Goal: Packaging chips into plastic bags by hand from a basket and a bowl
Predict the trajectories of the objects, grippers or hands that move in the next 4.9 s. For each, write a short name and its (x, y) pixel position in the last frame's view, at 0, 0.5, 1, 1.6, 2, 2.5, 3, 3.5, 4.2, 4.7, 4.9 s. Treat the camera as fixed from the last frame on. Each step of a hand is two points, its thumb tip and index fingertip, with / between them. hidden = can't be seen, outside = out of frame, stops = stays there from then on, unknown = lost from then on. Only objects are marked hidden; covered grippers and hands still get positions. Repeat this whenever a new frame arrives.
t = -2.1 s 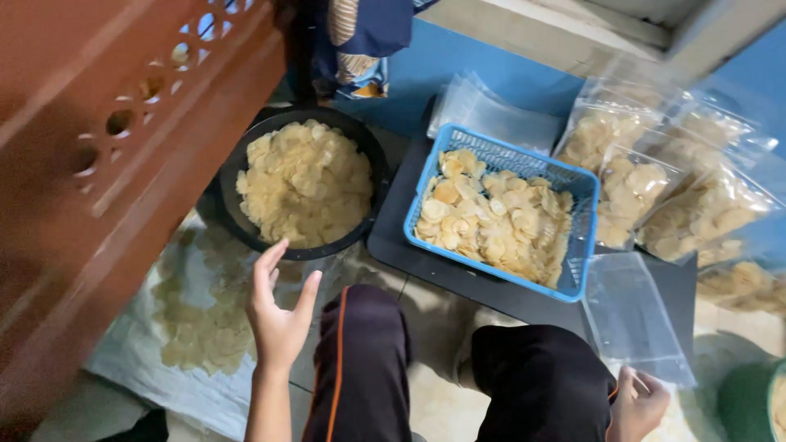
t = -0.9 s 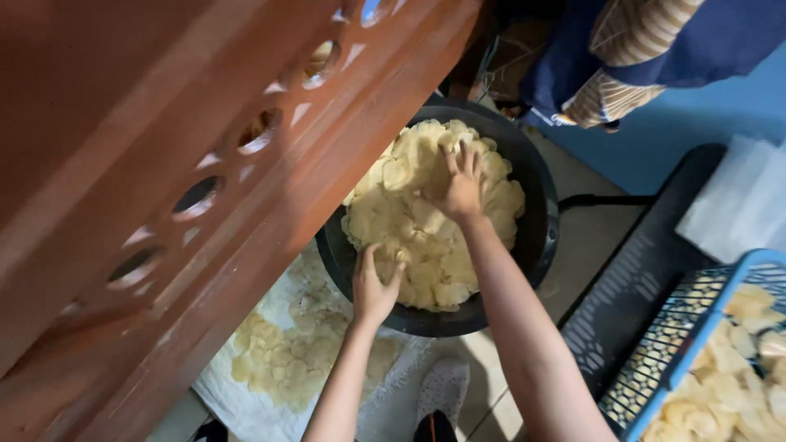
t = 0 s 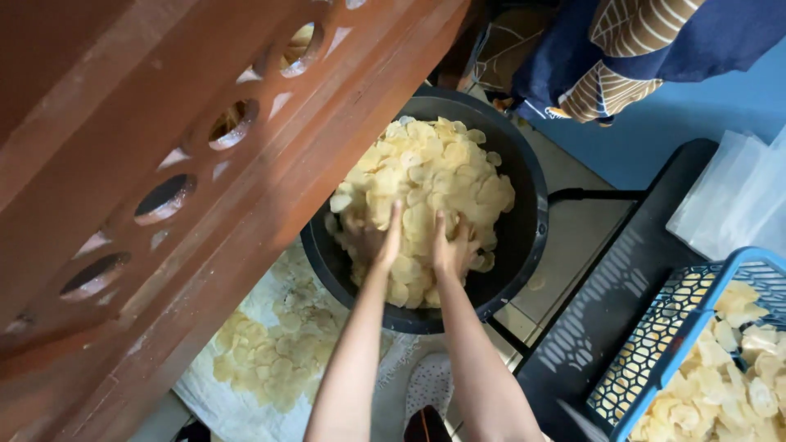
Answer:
large handful of pale yellow chips: (415, 233) (421, 231) (425, 234) outside outside (743, 348) hidden hidden hidden hidden hidden
handful of pale yellow chips: hidden hidden hidden hidden hidden hidden hidden (429, 259) (409, 256) (405, 246) (405, 241)
left hand: (403, 201)/(376, 205) (399, 216)/(391, 213) (423, 217)/(405, 203) outside outside (707, 264)/(693, 237) (421, 205)/(409, 195) (398, 233)/(377, 248) (380, 223)/(369, 238) (386, 229)/(379, 228) (391, 228)/(384, 223)
right hand: (440, 211)/(460, 212) (437, 206)/(441, 200) (436, 207)/(432, 186) outside outside outside (558, 211)/(568, 198) (465, 246)/(464, 258) (426, 233)/(438, 234) (416, 229)/(420, 223) (426, 230)/(425, 221)

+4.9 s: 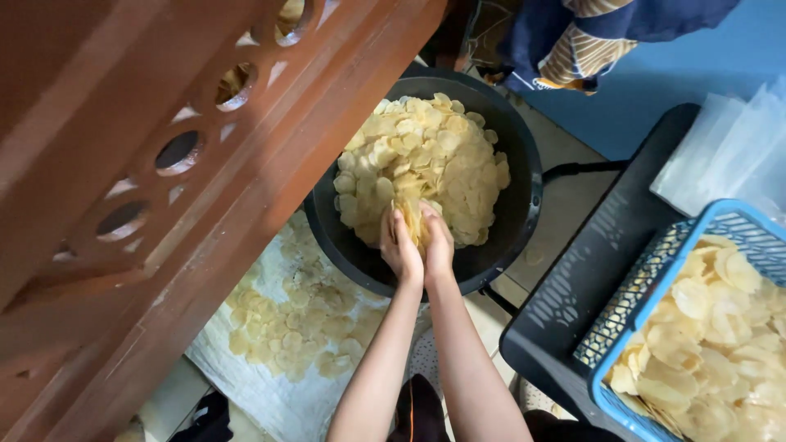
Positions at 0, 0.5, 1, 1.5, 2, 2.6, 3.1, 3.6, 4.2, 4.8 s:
handful of pale yellow chips: (411, 221) (556, 209) outside outside hidden hidden hidden hidden hidden hidden
left hand: (396, 207)/(390, 203) (586, 219)/(565, 185) outside outside outside outside unknown
right hand: (430, 208)/(429, 199) (611, 210)/(598, 185) outside (769, 360)/outside outside outside unknown

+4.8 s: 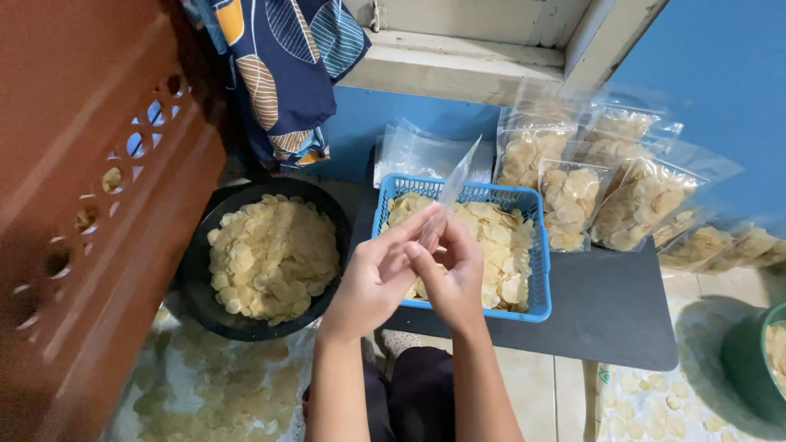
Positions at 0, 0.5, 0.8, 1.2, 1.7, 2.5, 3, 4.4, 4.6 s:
clear plastic zip bag: (451, 190) (434, 194) (417, 171) (405, 160) (368, 152) (487, 215) (445, 313) (445, 243) (436, 243)
left hand: (421, 260)/(438, 210) (390, 223)/(391, 181) (405, 224)/(403, 189) (386, 228)/(381, 192) (386, 227)/(366, 181) (463, 293)/(451, 247) (425, 362)/(482, 265) (482, 260)/(418, 185) (474, 277)/(418, 195)
right hand: (411, 241)/(426, 256) (427, 218)/(415, 224) (414, 223)/(412, 209) (440, 214)/(443, 216) (396, 245)/(386, 235) (479, 190)/(486, 175) (434, 315)/(434, 303) (525, 209)/(505, 201) (502, 235)/(493, 223)

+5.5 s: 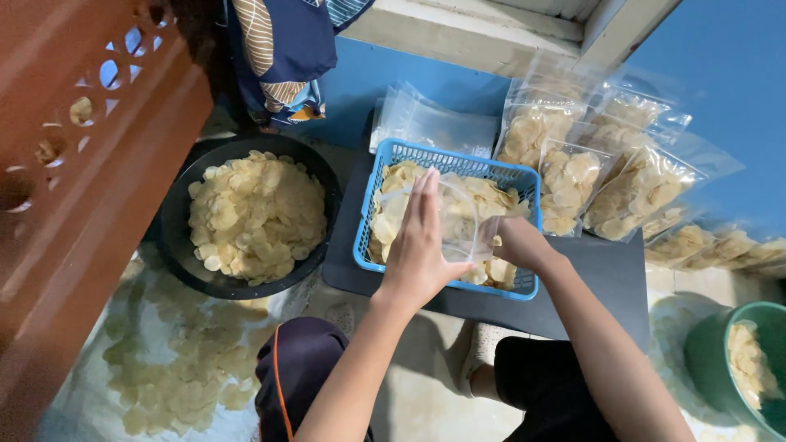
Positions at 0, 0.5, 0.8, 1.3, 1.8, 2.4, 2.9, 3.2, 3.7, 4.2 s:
right hand: (491, 249)/(489, 238) (490, 251)/(492, 244) (483, 247)/(488, 241) (533, 204)/(532, 199) (529, 182)/(514, 175) (469, 262)/(470, 254) (477, 275)/(483, 266) (481, 273)/(479, 255) (508, 205)/(518, 197) (486, 206)/(485, 181)

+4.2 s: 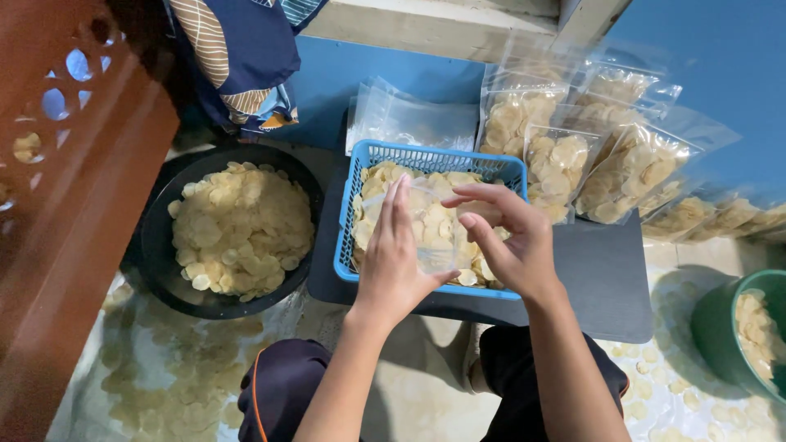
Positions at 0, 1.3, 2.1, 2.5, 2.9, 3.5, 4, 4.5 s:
left hand: (454, 276)/(407, 179) (445, 259)/(397, 173) (449, 263)/(400, 174) (449, 264)/(398, 173) stops
right hand: (460, 212)/(456, 185) (465, 239)/(463, 231) (508, 276)/(504, 253) (509, 280)/(505, 260) (516, 200)/(517, 184) (485, 200)/(478, 189) (479, 266)/(481, 230) (475, 254)/(483, 240)

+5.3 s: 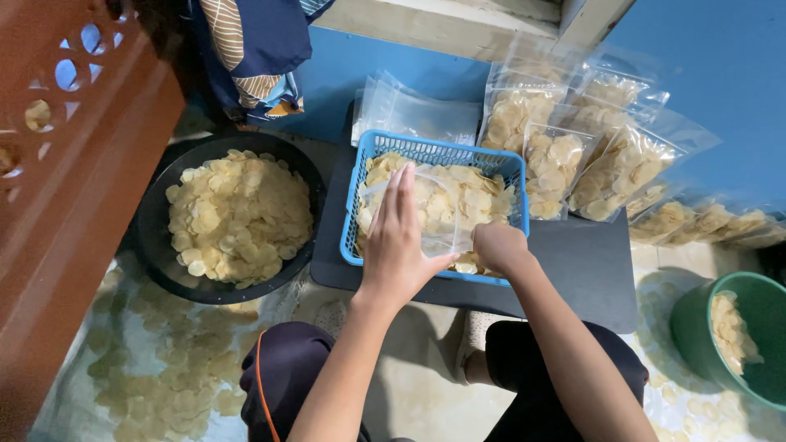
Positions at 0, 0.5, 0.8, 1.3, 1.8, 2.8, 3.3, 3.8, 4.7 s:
pale yellow round chip: hidden (501, 209) (515, 192) (466, 218) hidden hidden hidden hidden hidden
pale yellow round chip: hidden hidden hidden hidden hidden hidden (496, 178) (476, 215) hidden
right hand: (485, 254)/(485, 248) (499, 215)/(497, 200) (525, 181)/(522, 180) (470, 206)/(467, 194) (487, 175)/(482, 172) (465, 221)/(472, 221) (494, 185)/(501, 187) (462, 220)/(479, 217) (475, 267)/(483, 234)

